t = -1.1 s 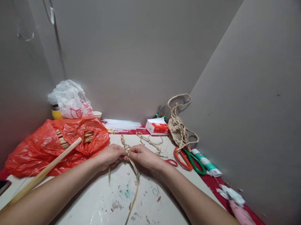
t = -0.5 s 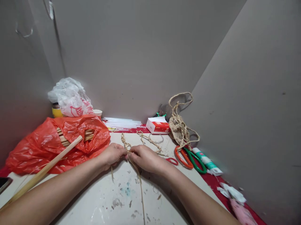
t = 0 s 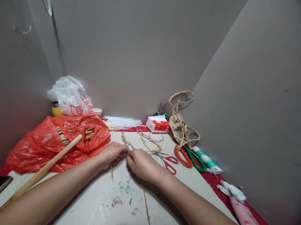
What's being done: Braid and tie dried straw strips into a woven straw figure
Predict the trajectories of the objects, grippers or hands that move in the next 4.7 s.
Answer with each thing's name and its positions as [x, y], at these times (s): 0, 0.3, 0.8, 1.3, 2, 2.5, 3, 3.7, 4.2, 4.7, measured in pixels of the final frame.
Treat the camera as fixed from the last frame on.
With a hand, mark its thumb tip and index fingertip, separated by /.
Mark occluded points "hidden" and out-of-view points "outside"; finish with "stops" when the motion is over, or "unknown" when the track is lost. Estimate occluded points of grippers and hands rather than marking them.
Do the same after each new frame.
left hand: [129, 151]/[121, 154] [130, 152]/[128, 156] [130, 152]/[129, 156] [130, 152]/[129, 156] [131, 152]/[128, 157] [128, 153]/[126, 158] [126, 152]/[123, 157] [130, 152]/[129, 156] [131, 153]/[126, 156] [131, 151]/[123, 153]

